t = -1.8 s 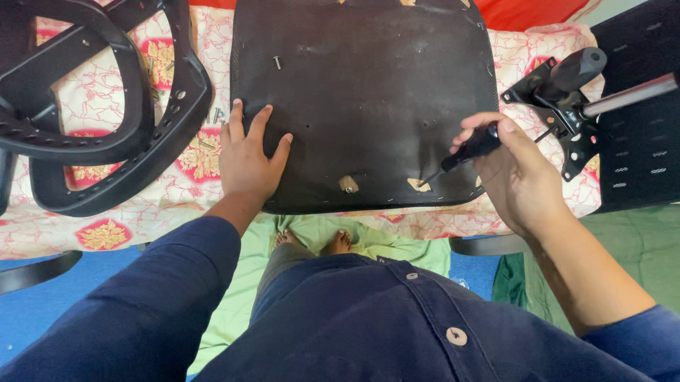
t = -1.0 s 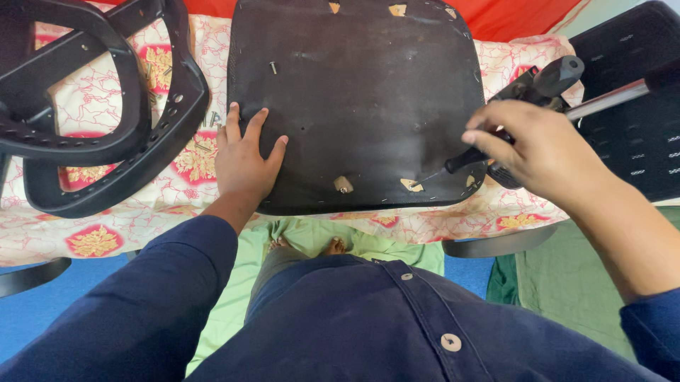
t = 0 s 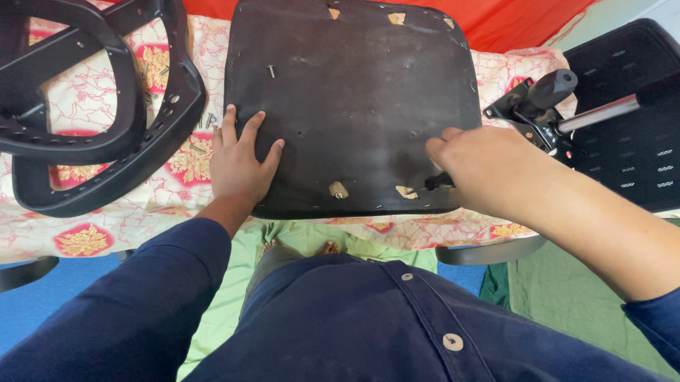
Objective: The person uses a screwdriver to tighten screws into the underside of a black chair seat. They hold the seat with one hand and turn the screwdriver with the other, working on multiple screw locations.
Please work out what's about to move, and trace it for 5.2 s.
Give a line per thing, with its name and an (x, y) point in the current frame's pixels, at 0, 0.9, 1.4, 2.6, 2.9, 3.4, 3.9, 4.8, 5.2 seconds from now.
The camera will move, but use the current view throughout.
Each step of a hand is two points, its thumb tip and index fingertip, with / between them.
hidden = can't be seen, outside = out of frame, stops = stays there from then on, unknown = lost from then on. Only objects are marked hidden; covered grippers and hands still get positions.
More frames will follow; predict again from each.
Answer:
black-handled screwdriver: (442, 179) (441, 179) (448, 180) (446, 170) (442, 179) (447, 184) (443, 181) (452, 190) (442, 180)
right hand: (455, 190)/(444, 158) (441, 190)/(453, 170) (452, 186)/(464, 171) (453, 181)/(466, 170) (439, 177)/(459, 176) (445, 170)/(467, 178) (444, 181)/(465, 182) (453, 207)/(464, 183) (441, 181)/(454, 178)

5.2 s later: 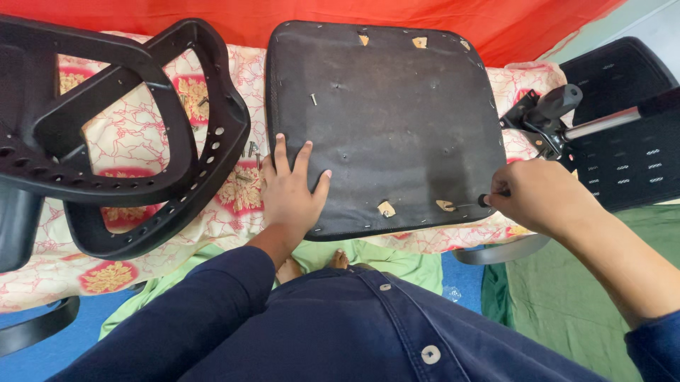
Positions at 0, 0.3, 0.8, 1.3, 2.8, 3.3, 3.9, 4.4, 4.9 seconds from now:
right hand: (489, 201)/(500, 197) (508, 213)/(506, 192) (498, 206)/(510, 198) (494, 205)/(501, 190) (507, 190)/(518, 195) (488, 199)/(491, 193) (501, 208)/(509, 194) (496, 201)/(513, 203) (499, 210)/(510, 198)

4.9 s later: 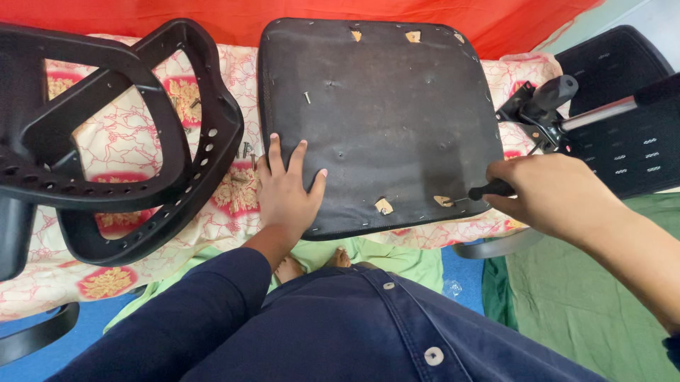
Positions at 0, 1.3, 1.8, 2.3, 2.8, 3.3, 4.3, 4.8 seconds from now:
black-handled screwdriver: (486, 190) (493, 203) (497, 192) (487, 202) (490, 198) (504, 193) (518, 224) (547, 223)
small metal screw: (445, 202) (448, 206) (452, 205) (449, 202) (453, 206) (460, 205) (482, 212) (494, 219)
left hand: (324, 175)/(303, 142) (321, 178)/(302, 144) (322, 179)/(302, 144) (321, 177)/(302, 143) (324, 177)/(304, 143) (263, 169)/(254, 149) (264, 164)/(267, 161) (307, 147)/(304, 141)
right hand: (496, 204)/(507, 192) (493, 197)/(505, 197) (509, 206)/(514, 185) (491, 210)/(502, 200) (490, 201)/(506, 196) (513, 205)/(516, 192) (514, 233)/(523, 229) (551, 233)/(553, 223)

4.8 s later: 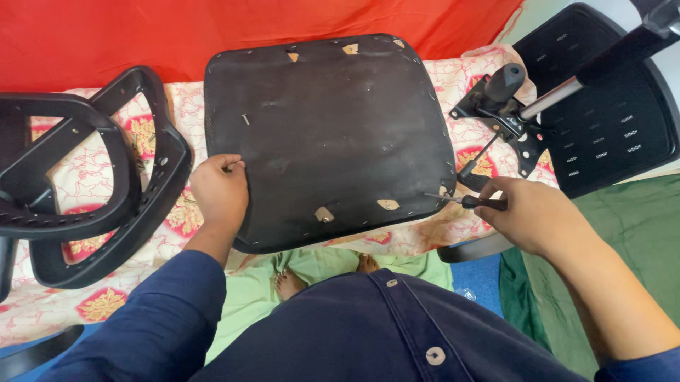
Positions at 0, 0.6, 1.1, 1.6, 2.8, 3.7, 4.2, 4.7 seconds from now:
black-handled screwdriver: (478, 203) (506, 205) (517, 197) (507, 198) (468, 164) (477, 161) (476, 165) (475, 170)
small metal screw: (231, 168) (402, 185) (419, 186) (428, 194) (432, 196) (439, 193) (439, 196) (444, 197)
left hand: (239, 162)/(237, 157) (406, 188)/(405, 181) (420, 191)/(420, 184) (429, 200)/(425, 189) (425, 201)/(421, 193) (434, 200)/(422, 197) (433, 203)/(430, 190) (437, 204)/(428, 198)
right hand: (480, 213)/(488, 203) (509, 212)/(513, 204) (519, 206)/(524, 199) (508, 208)/(521, 198) (491, 125)/(452, 147) (507, 124)/(475, 137) (503, 125)/(478, 137) (482, 142)/(485, 148)

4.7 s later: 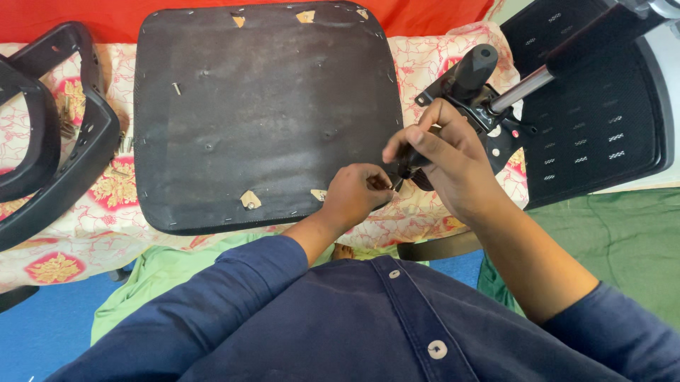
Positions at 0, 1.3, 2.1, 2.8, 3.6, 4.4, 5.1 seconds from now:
small metal screw: (392, 190) (389, 186) (384, 185) (382, 189) (378, 187) (374, 188) (366, 191)
left hand: (394, 196)/(387, 189) (395, 193)/(389, 183) (391, 192)/(385, 187) (389, 198)/(385, 179) (238, 150)/(203, 125) stops
right hand: (419, 131)/(425, 138) (444, 130)/(410, 138) (435, 130)/(425, 135) (425, 121)/(421, 123) (427, 120)/(445, 126) (423, 140)/(432, 136) (446, 137)/(416, 143)

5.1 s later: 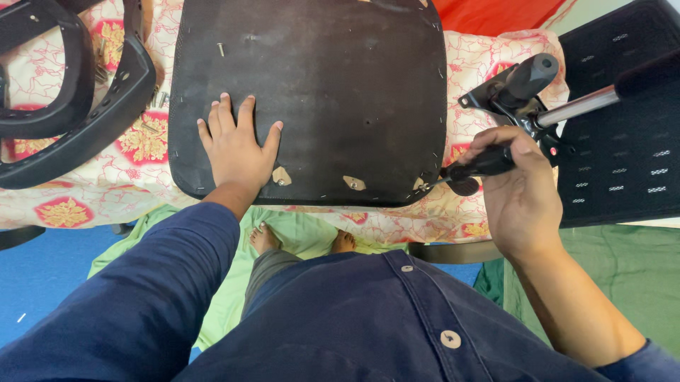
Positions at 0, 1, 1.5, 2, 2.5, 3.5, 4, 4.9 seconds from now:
black-handled screwdriver: (466, 168) (465, 176) (465, 167) (465, 163) (464, 170) (463, 168) (466, 163) (479, 179)
small metal screw: (423, 187) (427, 189) (424, 186) (424, 184) (424, 184) (423, 184) (424, 185) (436, 205)
left hand: (279, 126)/(249, 98) (281, 128)/(251, 99) (281, 129)/(252, 101) (280, 128)/(251, 100) (281, 127)/(251, 100) (280, 127)/(251, 99) (282, 128)/(251, 99) (287, 142)/(252, 101)
right hand: (522, 145)/(486, 146) (487, 150)/(501, 150) (496, 141)/(487, 144) (515, 133)/(477, 132) (489, 136)/(502, 144) (502, 132)/(498, 134) (518, 135)/(476, 133) (525, 143)/(480, 141)

